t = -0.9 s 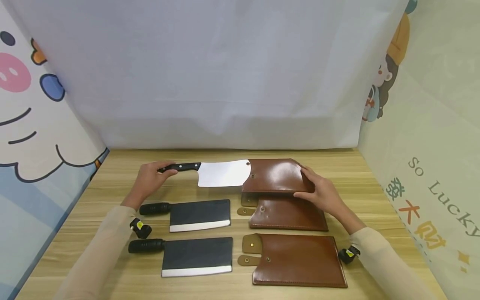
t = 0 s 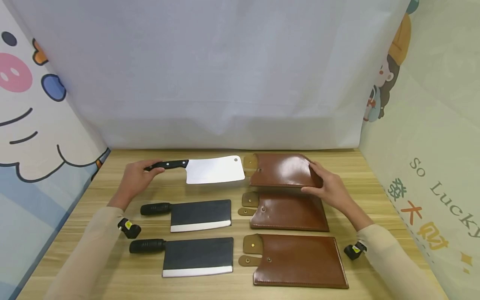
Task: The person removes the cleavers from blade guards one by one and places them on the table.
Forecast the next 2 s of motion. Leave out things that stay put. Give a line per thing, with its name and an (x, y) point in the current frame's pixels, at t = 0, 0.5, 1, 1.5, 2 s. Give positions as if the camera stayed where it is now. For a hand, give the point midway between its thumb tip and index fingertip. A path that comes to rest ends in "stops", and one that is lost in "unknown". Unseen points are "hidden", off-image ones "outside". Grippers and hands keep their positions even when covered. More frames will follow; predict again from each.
silver cleaver with black handle: (204, 169) (200, 172) (198, 175) stops

